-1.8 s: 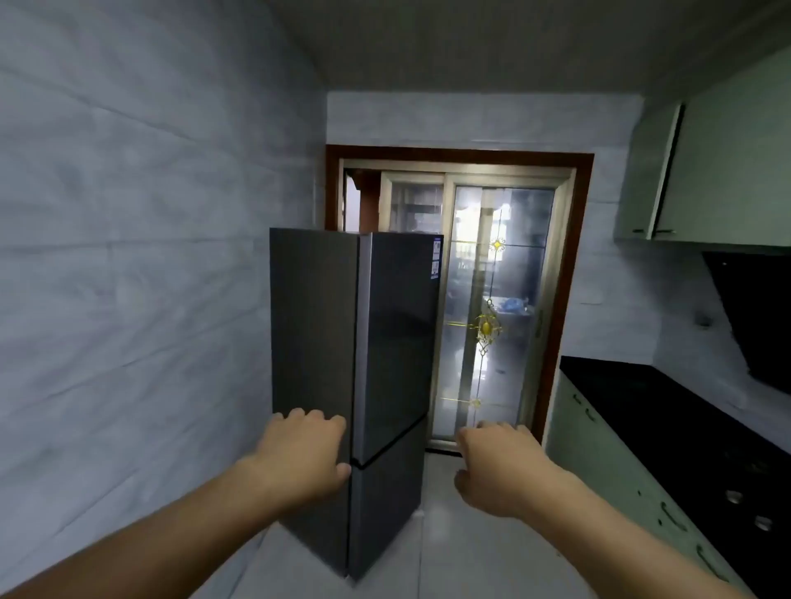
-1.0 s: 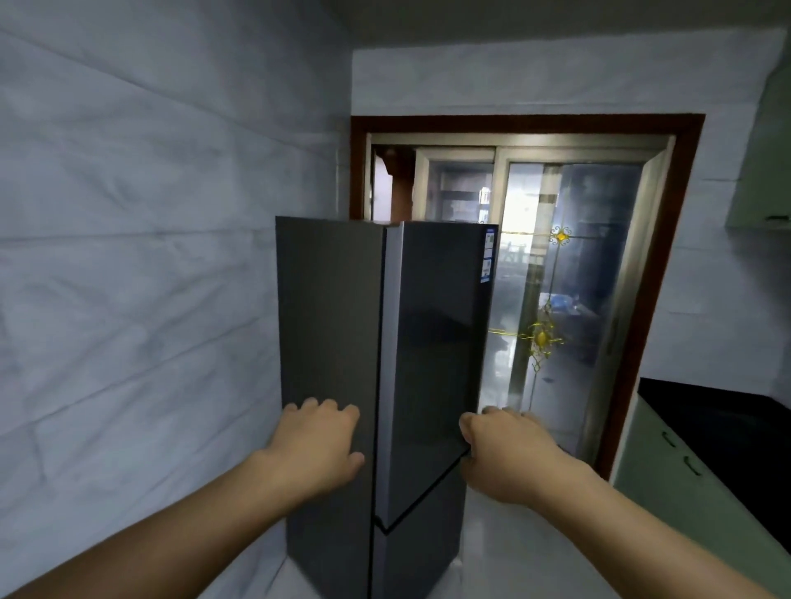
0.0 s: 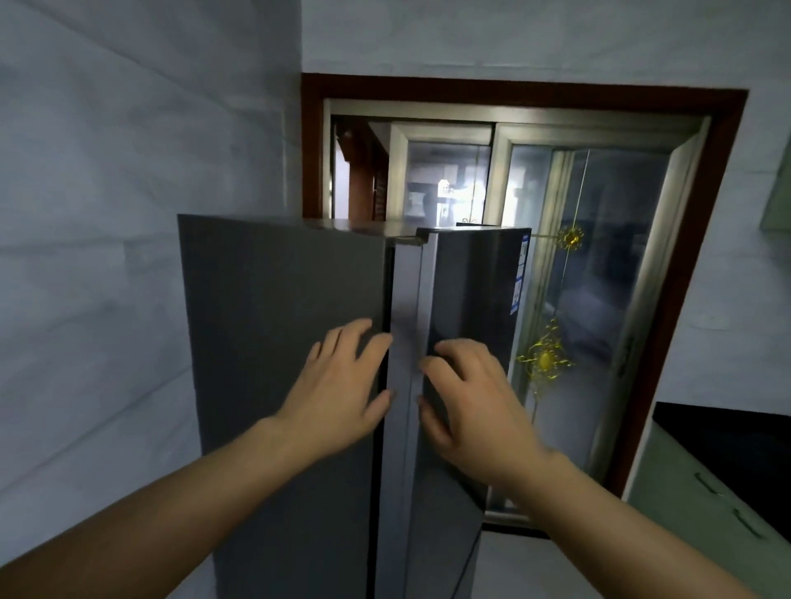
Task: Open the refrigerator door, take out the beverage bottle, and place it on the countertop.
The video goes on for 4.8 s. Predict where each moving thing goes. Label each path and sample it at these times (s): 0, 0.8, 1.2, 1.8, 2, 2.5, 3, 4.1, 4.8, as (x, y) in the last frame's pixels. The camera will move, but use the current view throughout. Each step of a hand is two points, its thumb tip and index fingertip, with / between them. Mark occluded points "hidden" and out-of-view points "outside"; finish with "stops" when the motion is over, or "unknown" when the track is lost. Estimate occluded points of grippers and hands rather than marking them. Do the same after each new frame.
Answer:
dark gray upper refrigerator door: (467, 401) (458, 392) (510, 427) (605, 448) (618, 447) (615, 416) (593, 394) (555, 368) (555, 368)
left hand: (392, 392)/(386, 336) (384, 348)/(386, 323) (389, 331)/(392, 309) (395, 274)/(395, 237) (396, 274)/(396, 237) (408, 267)/(391, 235) (403, 267)/(385, 236) (403, 271)/(385, 233) (404, 264)/(397, 230)
right hand: (421, 404)/(423, 378) (406, 368)/(402, 364) (483, 387)/(489, 388) (497, 362)/(511, 344) (527, 358)/(536, 347) (530, 333)/(532, 323) (539, 339)/(554, 331) (464, 331)/(469, 328) (375, 349)/(395, 338)

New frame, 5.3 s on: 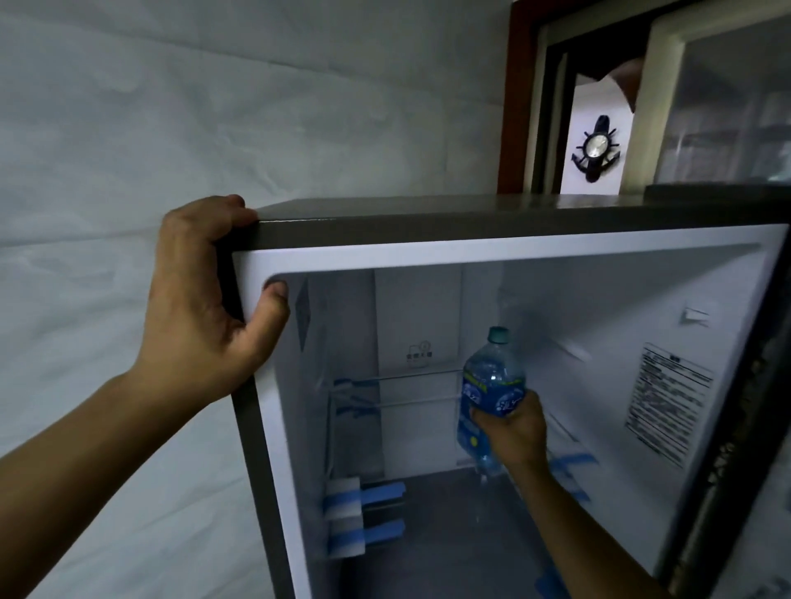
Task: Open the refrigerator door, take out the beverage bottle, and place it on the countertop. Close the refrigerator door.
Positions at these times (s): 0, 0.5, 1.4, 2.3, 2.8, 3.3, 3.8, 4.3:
blue plastic beverage bottle: (492, 405) (425, 484) hidden hidden hidden hidden hidden hidden
light blue bottle cap: (498, 335) (455, 368) hidden hidden hidden hidden hidden hidden
left hand: (286, 277)/(252, 204) (362, 571)/(352, 565) unknown
right hand: (470, 417)/(500, 398) (403, 517)/(455, 465) unknown

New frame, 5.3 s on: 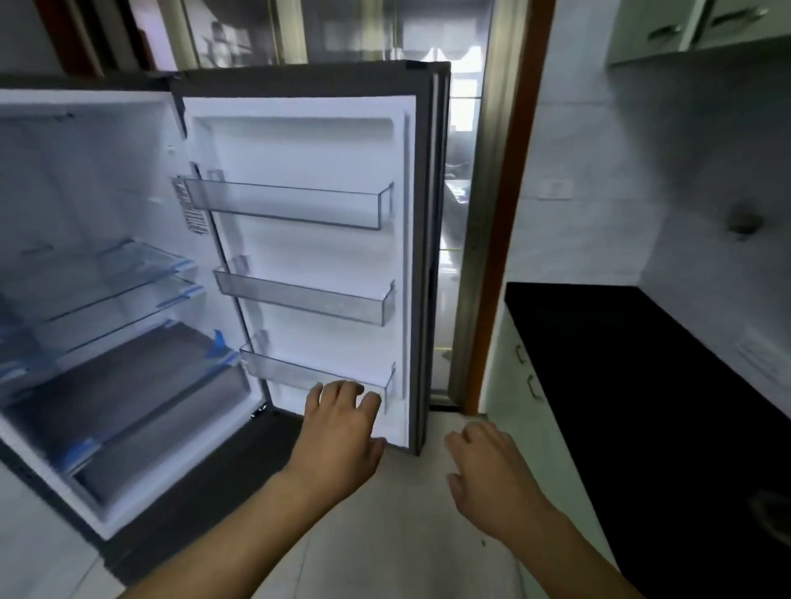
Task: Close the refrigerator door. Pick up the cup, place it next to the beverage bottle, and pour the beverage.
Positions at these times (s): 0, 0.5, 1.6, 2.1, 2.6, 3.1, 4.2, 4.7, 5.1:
dark gray upper refrigerator door: (315, 259) (315, 259) (216, 288) (121, 276) (99, 265) (95, 245) (95, 245) hidden hidden
left hand: (376, 458)/(368, 422) (394, 308)/(385, 281) (198, 240)/(119, 167) outside outside outside outside/(359, 562) unknown
right hand: (460, 508)/(458, 484) (426, 282)/(426, 259) (217, 340)/(210, 289) outside outside outside outside unknown

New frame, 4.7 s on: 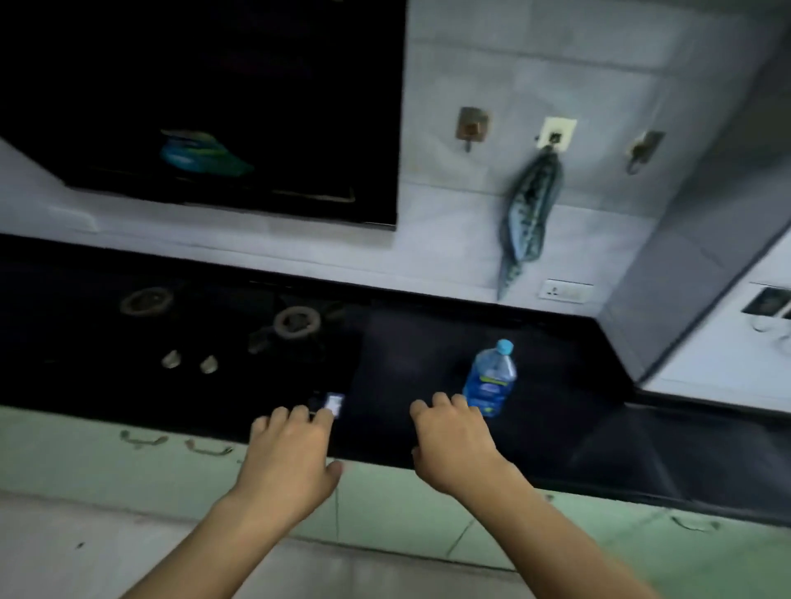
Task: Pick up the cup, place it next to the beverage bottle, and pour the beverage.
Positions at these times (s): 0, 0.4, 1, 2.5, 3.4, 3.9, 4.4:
small clear cup with white handle: hidden outside outside outside outside (634, 436) (519, 426)
left hand: (348, 455)/(330, 420) (463, 397)/(450, 370) (591, 385)/(583, 364) outside outside (632, 429)/(644, 440) (510, 424)/(517, 429)
right hand: (421, 443)/(421, 413) (514, 396)/(515, 374) (628, 397)/(639, 388) outside outside (670, 447)/(674, 455) (543, 433)/(542, 437)

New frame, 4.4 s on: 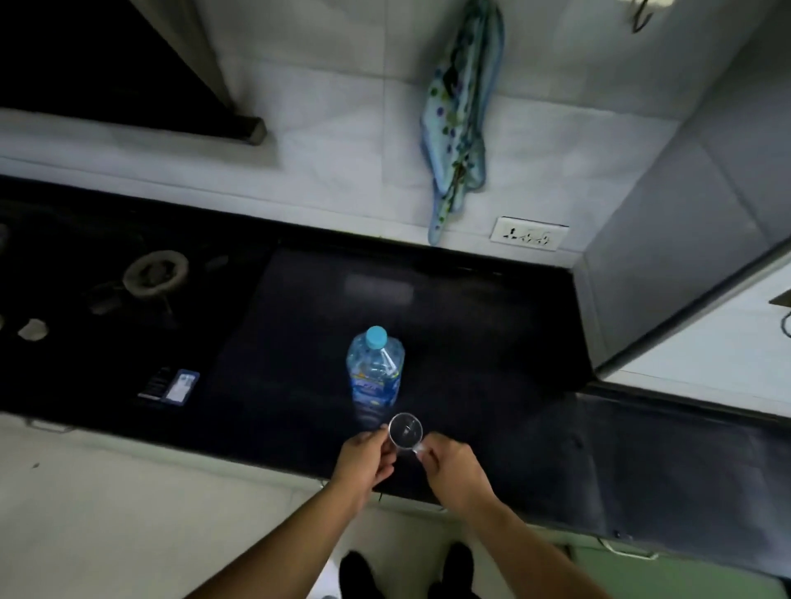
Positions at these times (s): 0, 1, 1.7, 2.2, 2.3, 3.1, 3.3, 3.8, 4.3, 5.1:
blue plastic beverage bottle: (374, 368) (374, 368) (371, 358) (380, 351) (378, 344) (379, 353) (369, 370) (369, 372) (342, 390) (332, 426)
light blue bottle cap: (376, 336) (376, 336) (387, 314) (403, 241) (404, 235) (395, 260) (393, 266) (410, 281) (439, 321) (473, 415)
left hand: (387, 432)/(394, 440) (365, 402)/(350, 351) (376, 390)/(365, 346) (368, 394)/(365, 322) (358, 388)/(361, 315) (361, 412)/(355, 343) (355, 419)/(353, 352) (356, 427)/(347, 362) (324, 441)/(322, 386) (305, 468)/(308, 426)
right hand: (423, 452)/(423, 456) (395, 353)/(404, 354) (371, 299)/(386, 300) (367, 230)/(401, 240) (365, 226)/(394, 232) (388, 221)/(450, 254) (372, 271)/(367, 272) (373, 278)/(407, 275) (429, 330)/(430, 317) (466, 419)/(466, 407)

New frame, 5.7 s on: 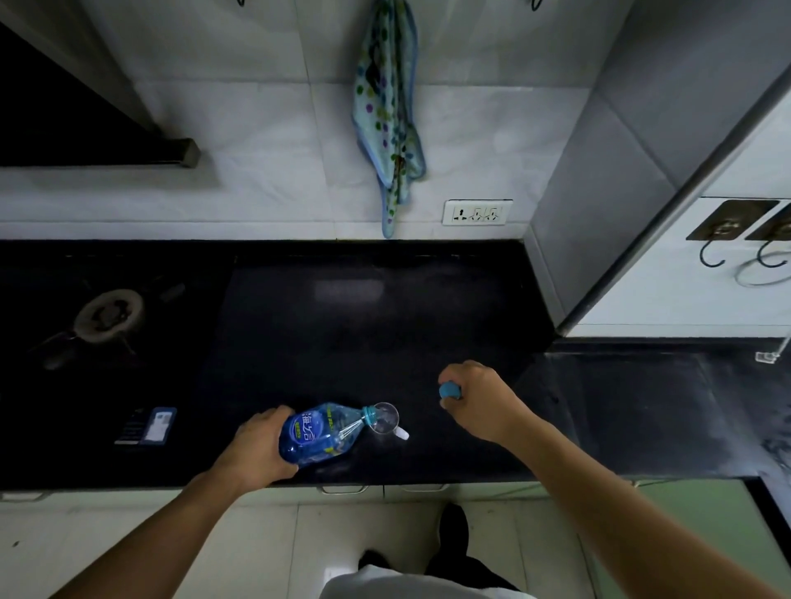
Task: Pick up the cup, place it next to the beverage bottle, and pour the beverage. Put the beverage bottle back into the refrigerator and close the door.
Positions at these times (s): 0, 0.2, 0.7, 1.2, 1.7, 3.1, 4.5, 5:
blue plastic beverage bottle: (323, 433) (322, 434) (322, 438) (320, 438) (336, 414) (397, 353) (426, 347) outside
light blue bottle cap: (450, 390) (450, 389) (452, 392) (453, 396) (404, 358) (455, 283) (439, 236) outside
left hand: (300, 471)/(296, 427) (297, 473)/(295, 430) (298, 477)/(295, 435) (300, 479)/(294, 437) (332, 463)/(318, 414) (398, 410)/(380, 356) (438, 395)/(408, 342) outside
right hand: (444, 397)/(441, 383) (444, 397)/(443, 384) (446, 399)/(444, 386) (447, 401)/(445, 387) (399, 368)/(396, 351) (424, 279)/(469, 298) (507, 245)/(471, 291) (192, 523)/(142, 562)

